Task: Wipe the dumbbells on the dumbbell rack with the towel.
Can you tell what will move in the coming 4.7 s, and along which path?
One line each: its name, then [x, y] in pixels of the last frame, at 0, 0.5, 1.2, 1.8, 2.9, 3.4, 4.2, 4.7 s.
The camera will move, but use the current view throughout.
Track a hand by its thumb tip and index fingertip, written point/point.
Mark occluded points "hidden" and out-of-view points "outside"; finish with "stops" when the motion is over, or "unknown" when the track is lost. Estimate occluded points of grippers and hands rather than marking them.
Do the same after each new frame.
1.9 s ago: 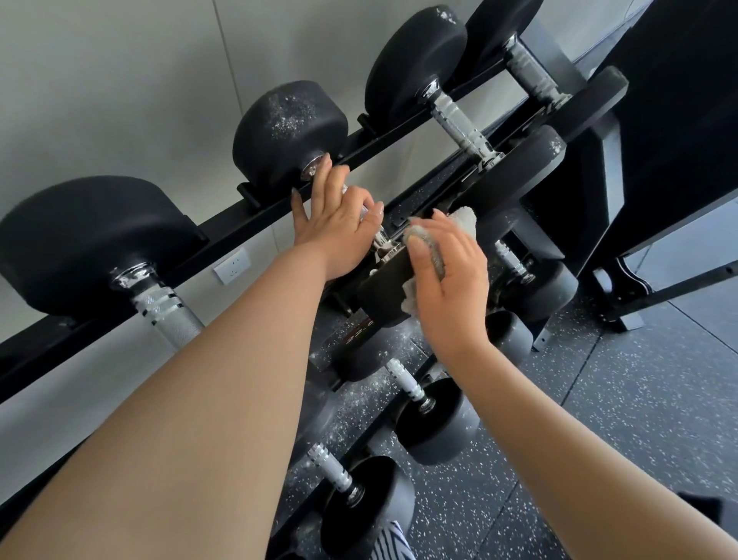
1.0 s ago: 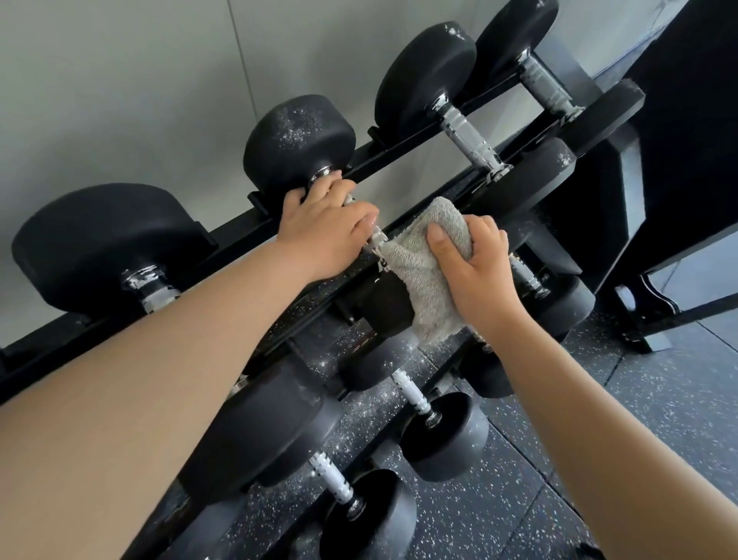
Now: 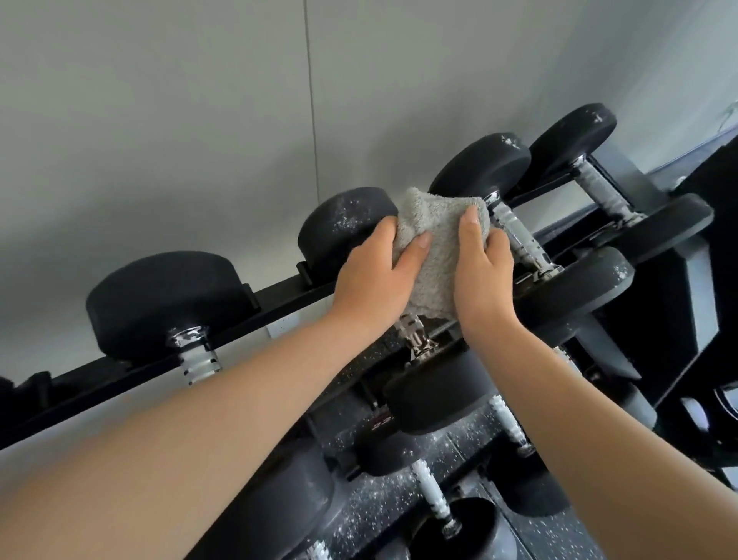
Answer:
grey towel: [438, 251] [363, 212] [378, 212] [407, 199] [416, 205] [403, 197] [417, 197] [380, 194]
left hand: [430, 229]/[419, 236] [330, 174]/[305, 197] [382, 241]/[394, 202] [411, 195]/[379, 208] [410, 205]/[388, 203] [404, 202]/[394, 201] [416, 186]/[386, 204] [389, 204]/[380, 195]
right hand: [475, 207]/[459, 230] [398, 252]/[401, 262] [416, 244]/[408, 259] [421, 242]/[412, 266] [416, 241]/[412, 264] [426, 242]/[416, 263] [434, 241]/[425, 256] [435, 241]/[423, 261]

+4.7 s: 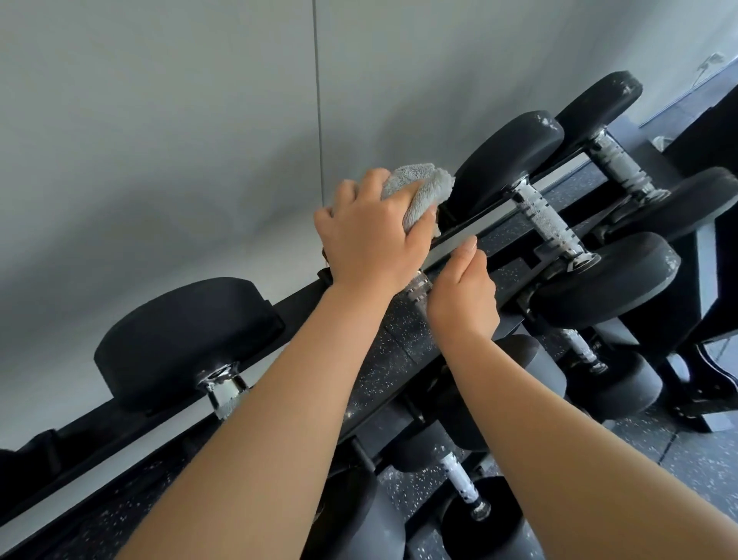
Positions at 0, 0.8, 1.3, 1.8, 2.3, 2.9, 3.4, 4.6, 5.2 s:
grey towel: [415, 192] [384, 198] [398, 257] [423, 289] [425, 296] [396, 296] [404, 293] [432, 280] [653, 226]
left hand: [428, 204]/[412, 191] [391, 194]/[384, 209] [436, 274]/[392, 232] [456, 295]/[424, 259] [371, 281]/[353, 272] [363, 212]/[355, 197] [369, 209]/[360, 209] [371, 213]/[357, 194] [448, 186]/[438, 169]
right hand: [476, 240]/[455, 259] [472, 238]/[449, 257] [438, 235]/[409, 272] [417, 264]/[413, 280] [431, 248]/[437, 267] [407, 254]/[414, 259] [419, 267]/[423, 248] [480, 227]/[449, 241] [725, 169]/[671, 200]

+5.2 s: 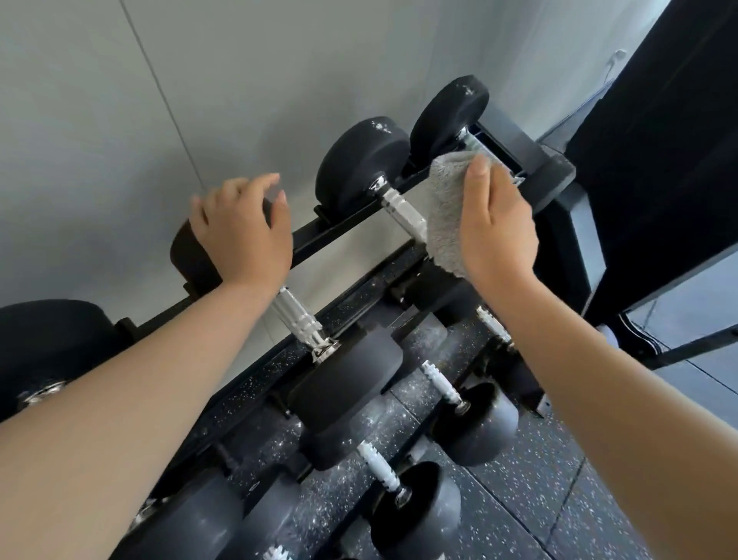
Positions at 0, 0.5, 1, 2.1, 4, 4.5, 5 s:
grey towel: [450, 211] [478, 234] [464, 220] [485, 226] hidden [467, 227] [481, 220]
left hand: [275, 192]/[272, 177] [406, 198]/[403, 190] [430, 210]/[404, 216] [435, 217]/[416, 216] [435, 216]/[420, 216] stops
right hand: [482, 157]/[463, 187] [500, 181]/[489, 189] [444, 219]/[471, 193] [464, 201]/[464, 203] unknown

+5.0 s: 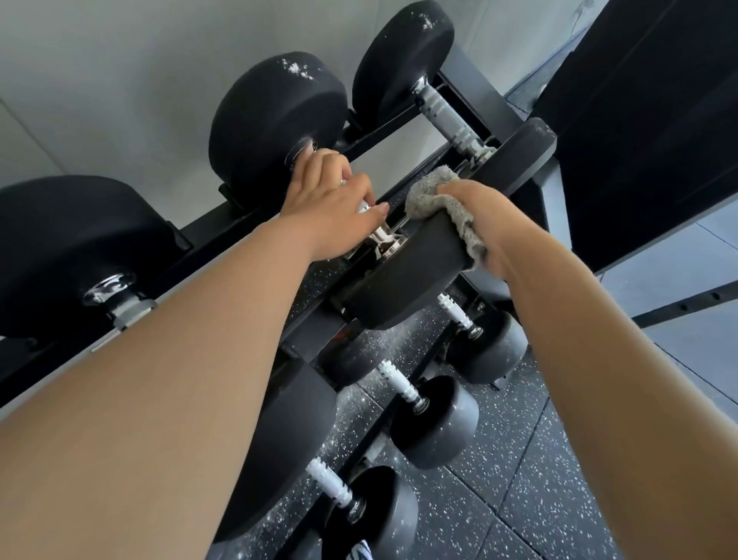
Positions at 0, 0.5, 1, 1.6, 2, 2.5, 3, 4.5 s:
grey towel: [443, 208] [430, 219] [400, 254] [410, 235] [400, 241] [402, 258] [454, 214] [318, 33]
left hand: [386, 199]/[369, 197] [383, 207]/[376, 203] [382, 206]/[373, 195] [370, 200]/[371, 203] [368, 211]/[368, 196] [370, 210]/[367, 200] [365, 193]/[371, 207] [374, 193]/[270, 157]
right hand: [430, 190]/[426, 199] [438, 176]/[431, 205] [402, 239]/[405, 236] [422, 192]/[423, 227] [388, 232]/[400, 232] [417, 227]/[414, 231] [457, 171]/[428, 193] outside

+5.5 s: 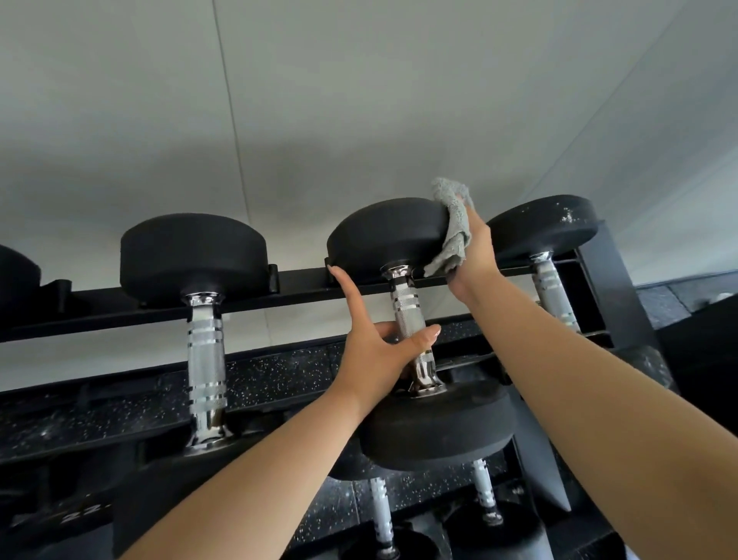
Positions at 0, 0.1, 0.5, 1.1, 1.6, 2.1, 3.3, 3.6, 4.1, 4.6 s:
grey towel: [452, 224] [448, 225] [397, 216] [371, 232] [408, 217] [362, 234] [446, 238] [466, 273] [543, 310] [678, 369]
left hand: [436, 326]/[329, 266] [437, 325]/[330, 267] [436, 324]/[330, 268] [435, 323]/[332, 267] [433, 323]/[332, 268] [432, 325]/[334, 270] [434, 320]/[339, 272] [411, 302]/[337, 262] [550, 287]/[535, 275] [671, 331]/[659, 344]
right hand: [448, 192]/[430, 204] [443, 189]/[427, 202] [386, 177]/[400, 205] [347, 193]/[373, 210] [382, 188]/[404, 210] [345, 200]/[388, 211] [467, 214]/[449, 234] [489, 240]/[473, 262] [557, 280]/[561, 279] [719, 375]/outside

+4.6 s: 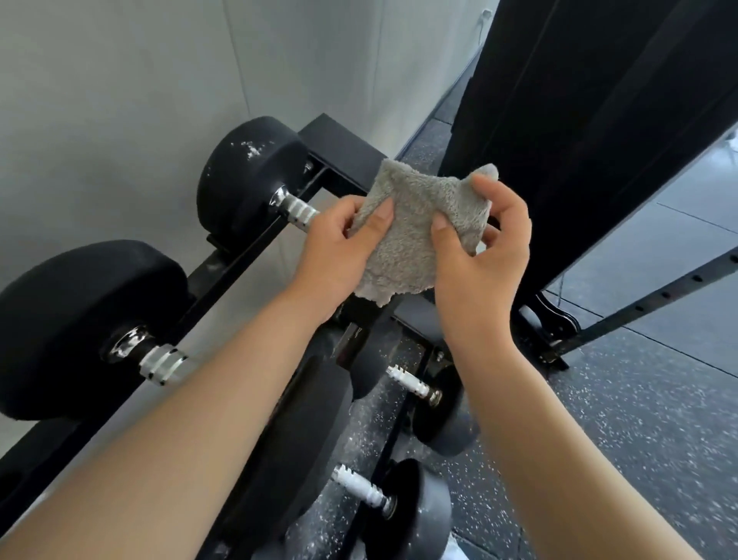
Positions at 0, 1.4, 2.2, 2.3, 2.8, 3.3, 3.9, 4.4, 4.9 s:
grey towel: [415, 231] [412, 228] [415, 221] [415, 220] [396, 240] [393, 270] [385, 264] [389, 256] [406, 238]
left hand: [392, 201]/[392, 219] [368, 237]/[349, 232] [359, 228]/[352, 234] [359, 228]/[351, 233] [361, 228]/[354, 236] [361, 228]/[351, 235] [363, 229]/[352, 231] [361, 228]/[351, 233] [342, 202]/[347, 231]
right hand: [439, 214]/[473, 177] [390, 208]/[383, 215] [391, 204]/[392, 212] [392, 205]/[391, 213] [395, 202]/[380, 205] [378, 259]/[372, 244] [366, 249]/[370, 242] [376, 224]/[372, 227] [424, 190]/[409, 181]

